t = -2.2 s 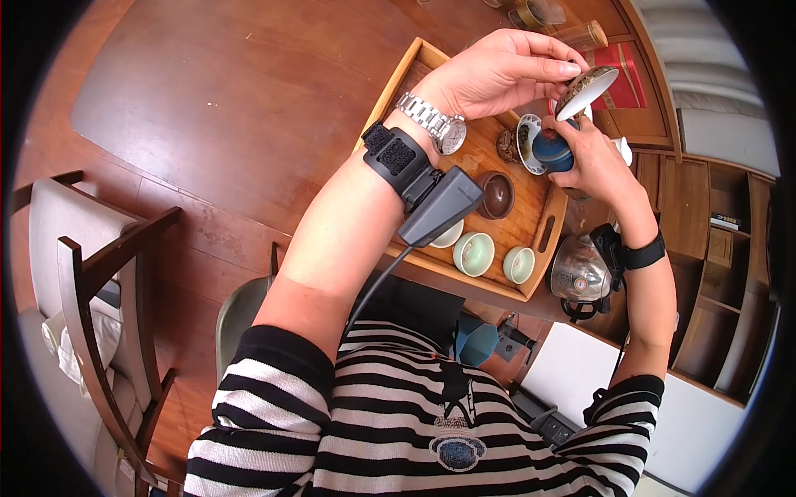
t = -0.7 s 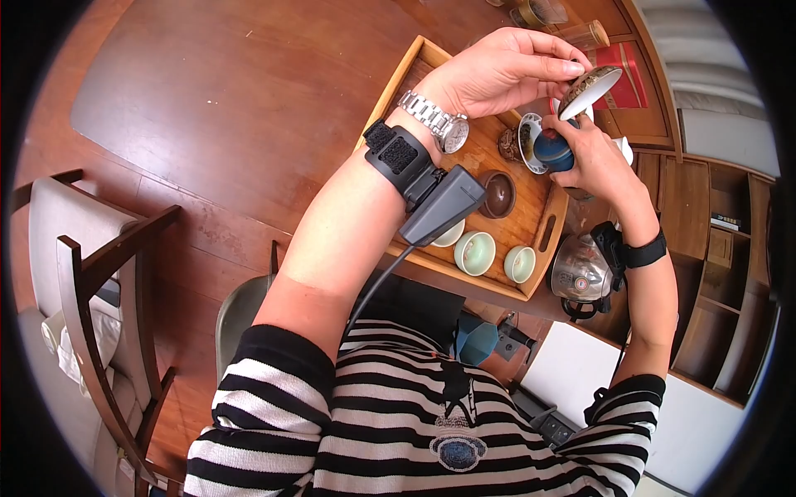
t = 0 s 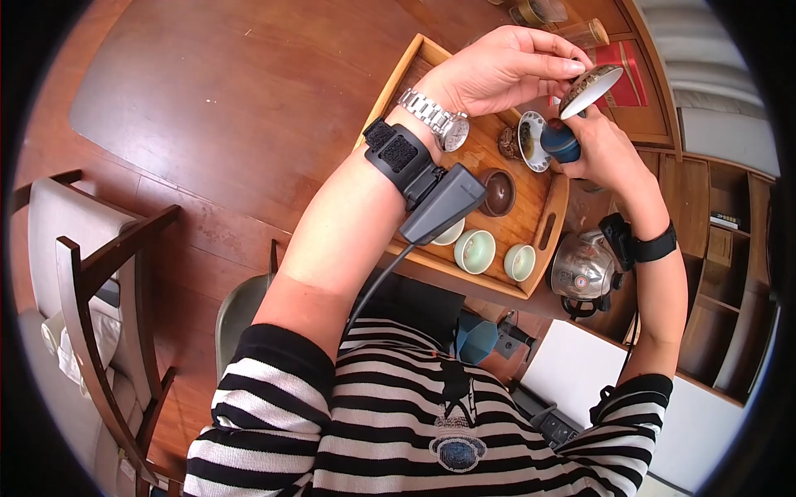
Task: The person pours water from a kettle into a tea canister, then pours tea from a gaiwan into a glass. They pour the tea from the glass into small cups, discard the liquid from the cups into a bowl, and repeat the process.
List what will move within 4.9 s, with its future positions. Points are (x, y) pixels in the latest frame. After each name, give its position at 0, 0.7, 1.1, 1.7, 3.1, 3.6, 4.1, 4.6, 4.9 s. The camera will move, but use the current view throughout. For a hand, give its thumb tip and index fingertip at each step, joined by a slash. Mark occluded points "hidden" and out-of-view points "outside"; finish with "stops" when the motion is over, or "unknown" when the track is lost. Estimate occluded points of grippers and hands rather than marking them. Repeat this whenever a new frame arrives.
blue lidded ceramic pot: (562, 144) (561, 147) (561, 148) (585, 161) (572, 183) (589, 189) stops
patterned gaiwan lid with red knob: (590, 91) (589, 93) (590, 95) (590, 100) (600, 120) (603, 145) (565, 149) (561, 151) (558, 151)
left hand: (570, 66)/(588, 65) (572, 68)/(588, 66) (574, 70)/(591, 70) (574, 75)/(590, 76) (577, 97)/(588, 91) (585, 125)/(590, 119) (555, 139)/(557, 125) (549, 141)/(552, 128) (548, 142)/(551, 128)
right hand: (572, 164)/(553, 108) (571, 170)/(550, 112) (571, 170)/(551, 114) (575, 179)/(594, 133) (560, 190)/(596, 172) (580, 224)/(619, 205) (545, 255)/(575, 247) (543, 259)/(571, 251) (541, 258)/(569, 249)

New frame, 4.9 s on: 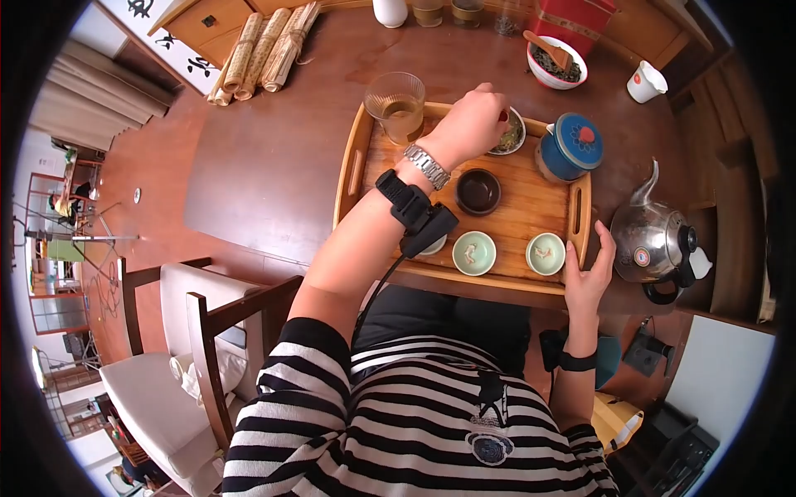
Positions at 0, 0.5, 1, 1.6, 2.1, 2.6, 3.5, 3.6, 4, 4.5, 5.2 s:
patterned gaiwan lid with red knob: (507, 130) (498, 129) (491, 127) (492, 127) (487, 128) (484, 128) (493, 128) (493, 126) (467, 87) (436, 76) (422, 82)
patterned gaiwan bowl: (509, 134) (509, 134) (509, 134) (509, 134) (497, 134) (491, 134) (497, 132) (498, 131) (477, 91) (447, 79) (433, 83)
left hand: (507, 127)/(504, 112) (484, 78)/(473, 54) (358, 73)/(359, 77) (368, 79)/(368, 86) stops
right hand: (574, 244)/(599, 223) (586, 236)/(605, 215) (501, 148)/(513, 111) (500, 127)/(513, 115) (486, 149)/(509, 121) (500, 127)/(510, 124) (491, 149)/(509, 121) (491, 146)/(510, 119) (474, 113)/(487, 75) (458, 100)/(446, 57) (453, 99)/(426, 62)

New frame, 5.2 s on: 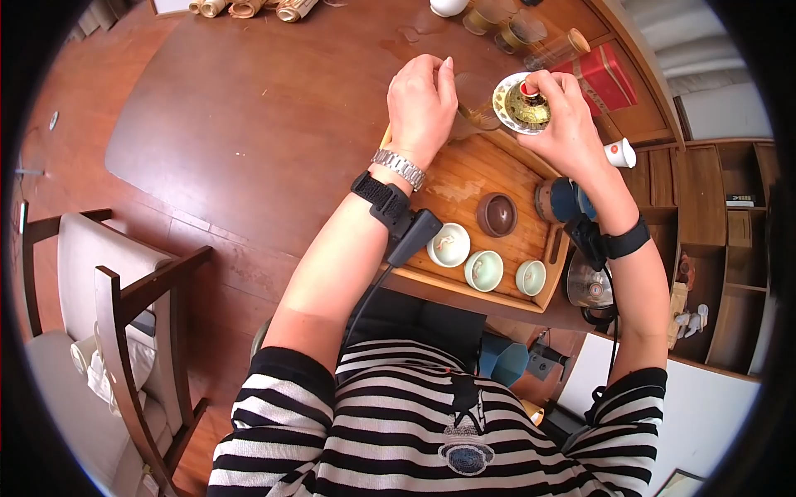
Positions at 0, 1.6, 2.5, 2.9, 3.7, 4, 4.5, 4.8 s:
patterned gaiwan lid with red knob: (526, 103) (520, 104) (514, 104) (511, 104) (501, 89) (498, 85) stops
patterned gaiwan bowl: (521, 104) (517, 103) (512, 102) (510, 101) (502, 99) stops
right hand: (526, 126)/(529, 84) (527, 123)/(514, 79) (528, 123)/(501, 80) (523, 118)/(495, 79) (513, 98)/(484, 84) (505, 96)/(478, 83) stops

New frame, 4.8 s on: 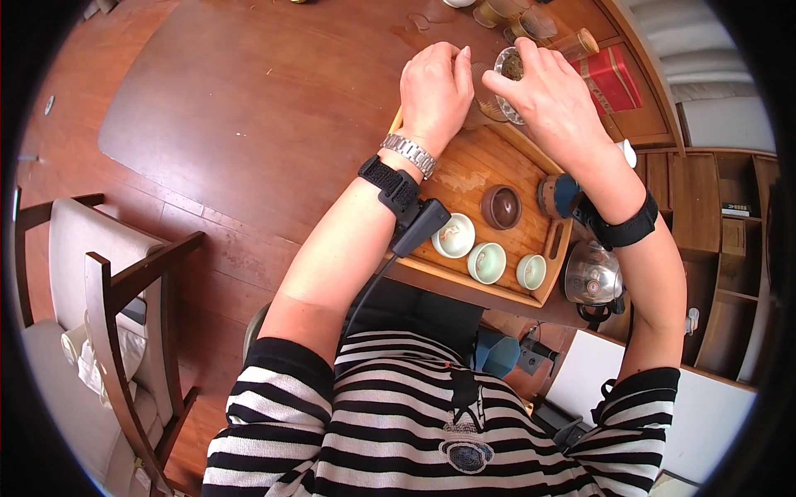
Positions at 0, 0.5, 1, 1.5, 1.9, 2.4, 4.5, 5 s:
patterned gaiwan lid with red knob: (512, 72) (547, 93) (537, 148) (532, 153) stops
patterned gaiwan bowl: (512, 91) (542, 97) (530, 150) (527, 153) stops
ribbed glass pitcher: (484, 99) (484, 99) (484, 99) (484, 99) (484, 99) (484, 99) (454, 203) (455, 206)
left hand: (468, 50)/(455, 57) (468, 50)/(455, 57) (469, 51)/(455, 57) (473, 51)/(455, 57) (488, 50)/(462, 57) (496, 87)/(468, 52) (439, 201)/(489, 179) (437, 203)/(488, 185)
right hand: (518, 89)/(493, 73) (538, 118)/(551, 77) (518, 162)/(550, 142) (510, 165)/(546, 149) (547, 203)/(571, 170) (557, 263)/(568, 260) (550, 263)/(565, 259) unknown

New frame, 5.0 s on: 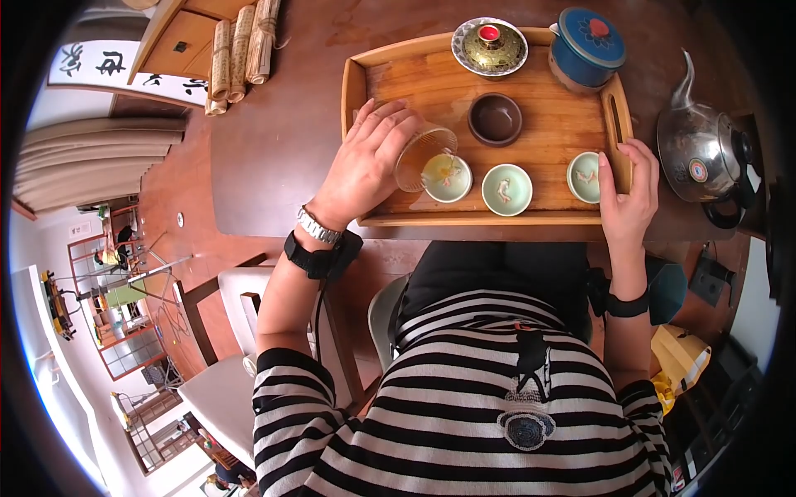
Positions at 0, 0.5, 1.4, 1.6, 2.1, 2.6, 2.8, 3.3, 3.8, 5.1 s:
ribbed glass pitcher: (420, 155) (422, 156) (452, 156) (464, 160) (485, 172) (487, 172) (490, 171) (538, 168) (583, 166) (590, 166)
left hand: (404, 162)/(420, 121) (400, 160)/(421, 121) (433, 166)/(447, 113) (439, 166)/(462, 119) (449, 174)/(488, 134) (451, 173)/(491, 134) (453, 178)/(492, 132) (506, 174)/(543, 120) (544, 167)/(595, 124) (580, 171)/(614, 150)

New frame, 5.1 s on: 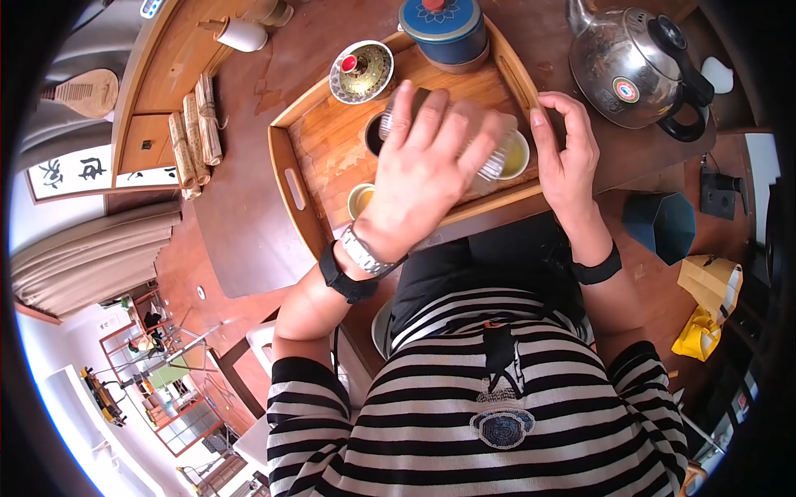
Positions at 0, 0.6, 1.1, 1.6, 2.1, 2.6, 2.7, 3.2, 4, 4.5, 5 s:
ribbed glass pitcher: (473, 147) (275, 130) (285, 114) (281, 118) stops
small pale green teacup: (510, 154) (510, 154) (510, 154) (510, 154) (510, 154) (506, 150) (505, 149) (430, 129) (392, 127) (400, 120) (478, 134)
left hand: (467, 155)/(492, 117) (300, 134)/(261, 115) (310, 114)/(270, 102) (285, 125)/(256, 115) (231, 130)/(243, 129) (239, 136)/(250, 135) stops

